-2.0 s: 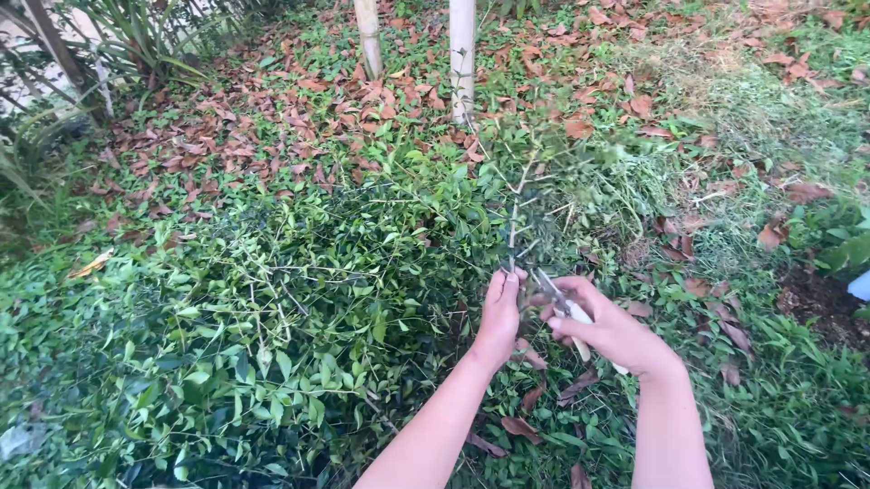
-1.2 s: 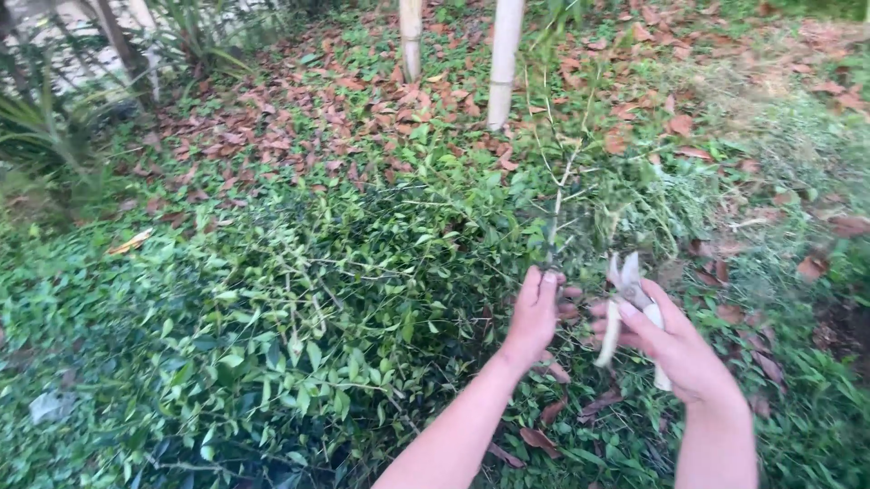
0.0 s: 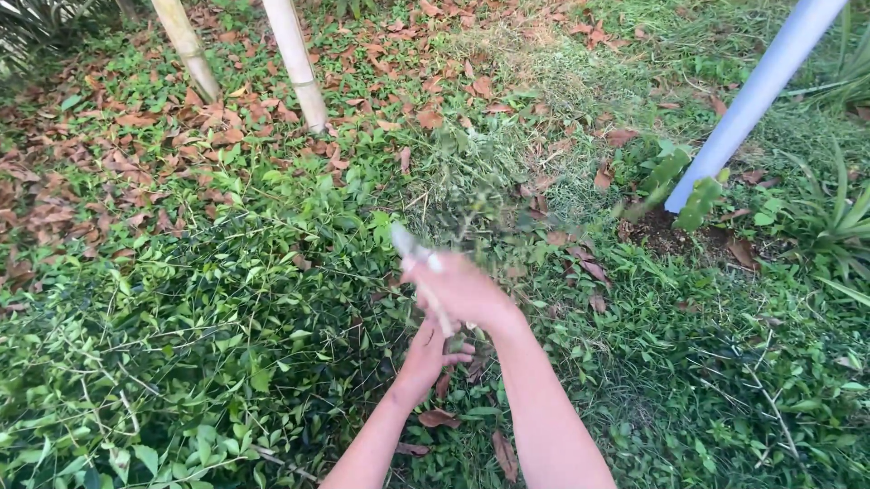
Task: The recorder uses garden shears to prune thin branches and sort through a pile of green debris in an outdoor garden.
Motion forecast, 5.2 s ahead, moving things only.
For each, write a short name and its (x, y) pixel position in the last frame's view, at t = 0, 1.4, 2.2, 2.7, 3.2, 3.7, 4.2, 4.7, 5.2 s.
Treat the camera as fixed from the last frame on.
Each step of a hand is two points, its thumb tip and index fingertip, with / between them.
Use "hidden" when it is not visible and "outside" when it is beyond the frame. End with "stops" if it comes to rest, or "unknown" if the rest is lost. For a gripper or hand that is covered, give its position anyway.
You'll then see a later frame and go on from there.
garden shears with white handles: (426, 269) (541, 239) (467, 232) (466, 232) (478, 237) (462, 251) (455, 282) (454, 275) (506, 234)
thorny branch with dark leaves: (465, 228) (316, 230) (412, 231) (412, 231) (394, 227) (372, 223) (337, 221) (345, 219) (393, 225)
left hand: (442, 321)/(453, 313) (352, 286)/(361, 284) (413, 313)/(429, 311) (415, 312)/(430, 310) (404, 309)/(416, 304) (416, 302)/(420, 291) (409, 280)/(408, 268) (408, 283)/(406, 271) (405, 293)/(396, 284)
right hand: (421, 255)/(422, 279) (525, 238)/(523, 238) (450, 220)/(453, 225) (447, 222)/(447, 231) (475, 217)/(459, 229) (444, 263)/(444, 255) (435, 295)/(440, 290) (440, 295)/(437, 283) (497, 236)/(506, 228)

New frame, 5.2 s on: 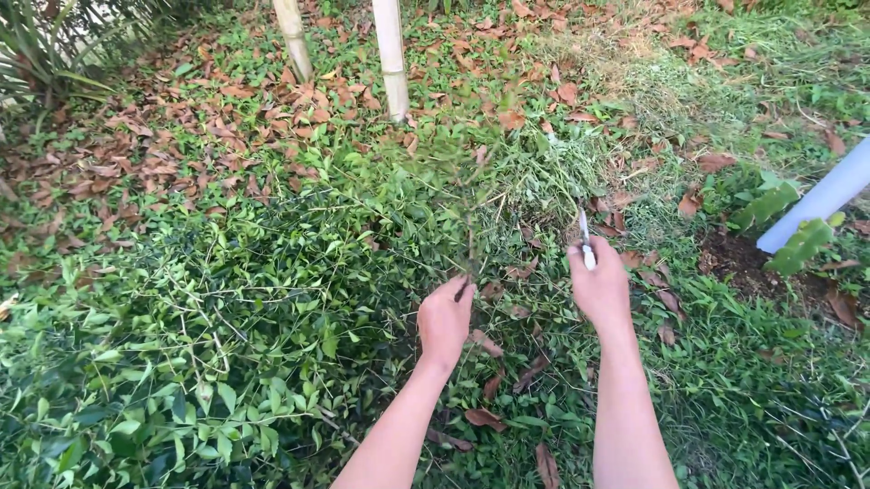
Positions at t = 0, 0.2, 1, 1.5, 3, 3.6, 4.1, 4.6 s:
garden shears with white handles: (586, 247) (568, 237) (639, 310) outside (566, 271) (320, 376) (317, 327) (470, 241)
thorny branch with dark leaves: (472, 217) (487, 220) (603, 229) outside hidden hidden hidden hidden
forked branch with light green leaves: hidden hidden hidden hidden hidden hidden (303, 391) (306, 313)
left hand: (471, 286)/(463, 275) (471, 292)/(466, 285) (608, 320)/(622, 321) (822, 488)/(832, 475) (494, 371)/(502, 368) (291, 488)/outside (353, 387)/(355, 383) unknown
right hand: (576, 247)/(586, 241) (552, 238)/(555, 237) (620, 315)/(629, 301) (865, 473)/outside (554, 284)/(556, 274) (317, 402)/(310, 364) (309, 353)/(303, 331) (445, 250)/(442, 237)

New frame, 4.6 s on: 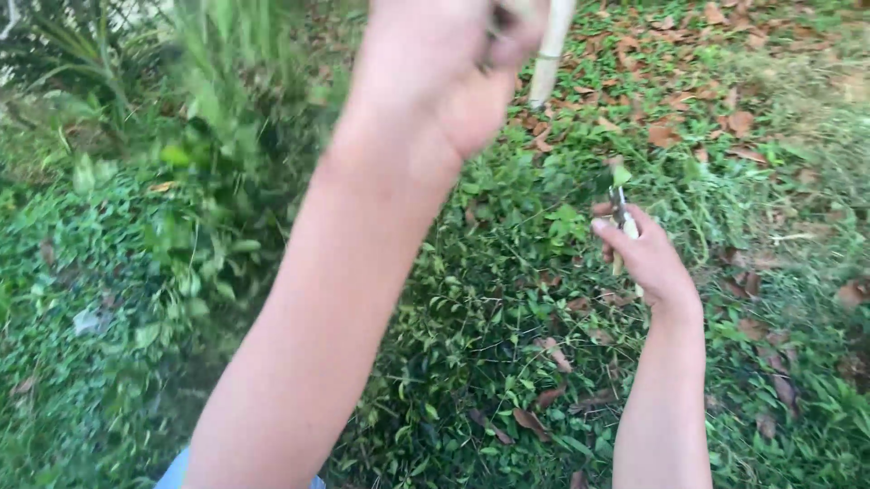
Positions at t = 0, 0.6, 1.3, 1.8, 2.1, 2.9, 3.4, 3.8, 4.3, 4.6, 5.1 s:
garden shears with white handles: (624, 223) (637, 236) (620, 238) (606, 218) (608, 218) (598, 261) (575, 238) (585, 233) (599, 216) (635, 232) (593, 224)
forked branch with light green leaves: (446, 243) (500, 121) (539, 160) (559, 163) (570, 173) (512, 162) (529, 175) (536, 176) (539, 180) (526, 183) (531, 185)
right hand: (595, 224)/(594, 212) (619, 223)/(609, 212) (597, 247)/(590, 234) (583, 209)/(572, 205) (588, 207)/(573, 220) (582, 252)/(561, 245) (553, 236)/(547, 236) (569, 223)/(564, 228) (578, 212)/(578, 226) (627, 215)/(602, 218) (577, 210)/(562, 221)

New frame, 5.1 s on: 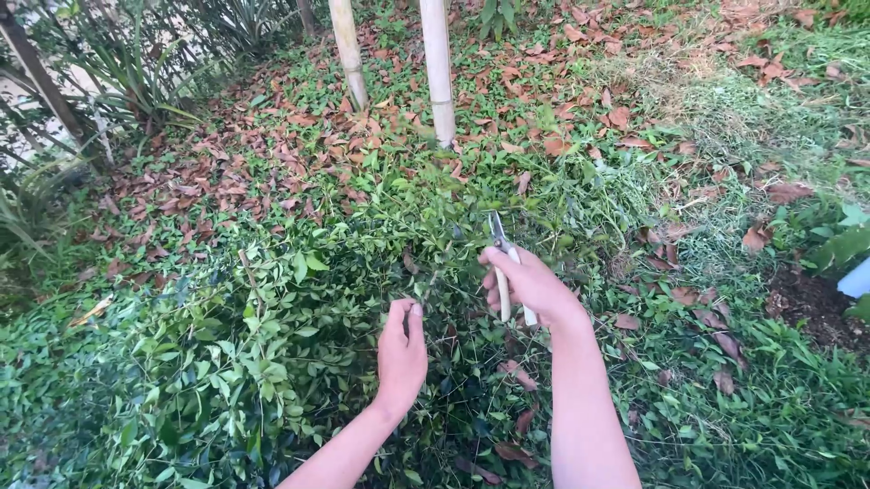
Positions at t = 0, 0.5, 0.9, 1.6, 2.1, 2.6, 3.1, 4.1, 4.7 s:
garden shears with white handles: (508, 261) (524, 247) (574, 239) (478, 248) (514, 258) (502, 256) (488, 263) (455, 253) (480, 218)
forked branch with light green leaves: (446, 238) (448, 228) (429, 229) (453, 231) (481, 254) (462, 250) (441, 238) (454, 221) (457, 227)
left hand: (415, 308)/(417, 310) (423, 310)/(423, 310) (408, 302)/(410, 304) (440, 313)/(431, 287) (445, 314)/(456, 313) (469, 323)/(479, 318) (454, 313)/(461, 302) (447, 329)/(447, 321) (436, 322)/(435, 311)
right hand: (490, 253)/(483, 263) (504, 241)/(493, 257) (561, 224)/(553, 235) (447, 260)/(462, 247) (484, 255)/(497, 237) (474, 258)/(477, 241) (469, 260)/(467, 257) (439, 239)/(428, 255) (468, 212)/(458, 243)

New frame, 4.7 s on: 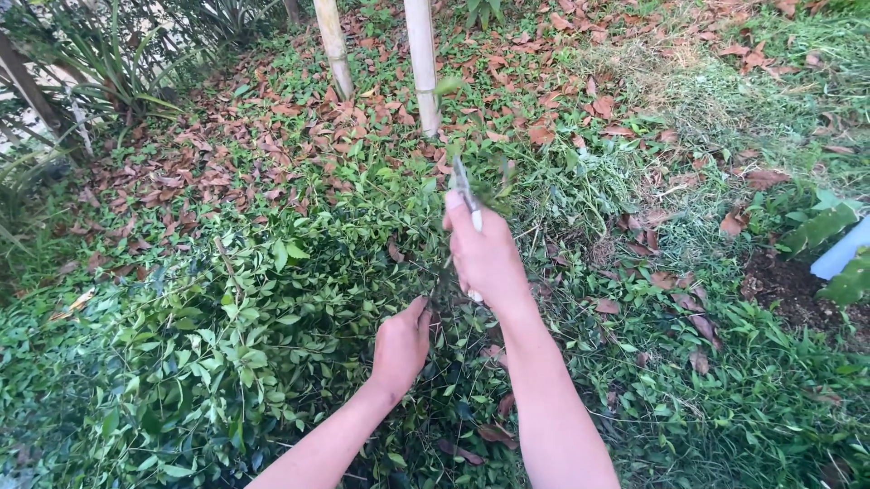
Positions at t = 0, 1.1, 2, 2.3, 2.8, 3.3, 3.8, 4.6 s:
garden shears with white handles: (469, 206) (587, 245) (566, 319) (632, 349) outside (339, 370) (331, 340) (445, 271)
forked branch with light green leaves: (446, 217) (397, 211) (515, 212) (626, 277) hidden hidden hidden hidden
tangled bunch of leafy cuttings: (211, 340) (211, 340) (211, 340) (211, 340) (211, 340) (211, 340) (209, 335) (279, 305)
left hand: (427, 313)/(426, 302) (379, 291)/(378, 286) (530, 282)/(534, 284) (603, 321)/(595, 299) (551, 363)/(548, 357) (197, 344)/(216, 343) (113, 390)/(128, 384) (222, 286)/(221, 290)
right hand: (457, 201)/(447, 232) (571, 248)/(582, 243) (535, 321)/(563, 281) (608, 350)/(626, 334) outside (323, 394)/(325, 364) (327, 353)/(340, 328) (433, 284)/(448, 261)

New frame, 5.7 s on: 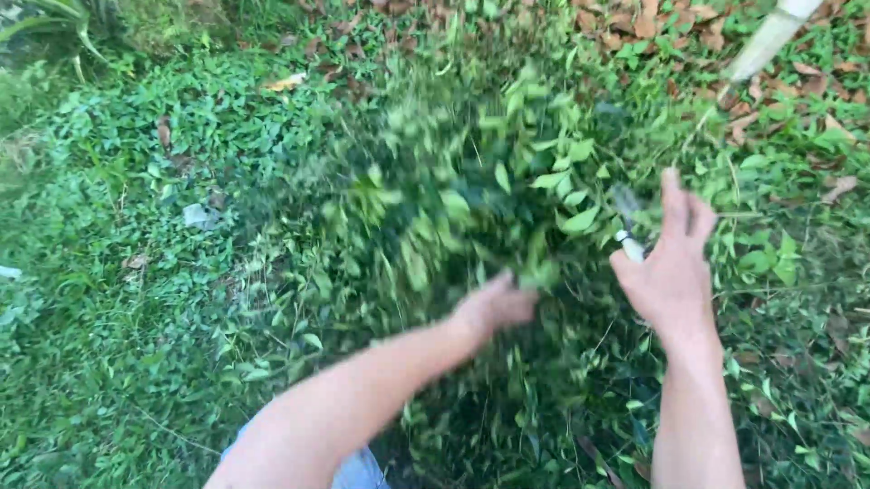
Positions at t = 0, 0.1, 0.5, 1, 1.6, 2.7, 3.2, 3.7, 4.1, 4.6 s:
garden shears with white handles: (628, 238) (647, 227) (661, 255) (530, 270) (634, 185) hidden (656, 304) (584, 274) (598, 238) (607, 226)
tangled bunch of leafy cuttings: (469, 190) (469, 162) (472, 144) (470, 150) (427, 146) (451, 119) stops
slender leafy branch with long side shoot: hidden hidden hidden hidden hidden (621, 208) (589, 123) (505, 146) (580, 120) (601, 137)
left hand: (483, 318)/(526, 306) (463, 252)/(496, 234) (368, 181)/(379, 148) (464, 265)/(491, 222) (338, 218)/(335, 208) (597, 244)/(622, 261) (669, 234)/(674, 237) (516, 198)/(517, 201) (563, 219)/(563, 220) (572, 242)/(570, 241)
right hand: (624, 255)/(679, 169) (636, 250)/(696, 165) (638, 269)/(672, 226) (531, 295)/(557, 263) (603, 178)/(603, 156) (582, 244)/(571, 232) (657, 275)/(656, 258) (572, 262)/(564, 259) (589, 236)/(573, 238) (602, 222)/(584, 244)

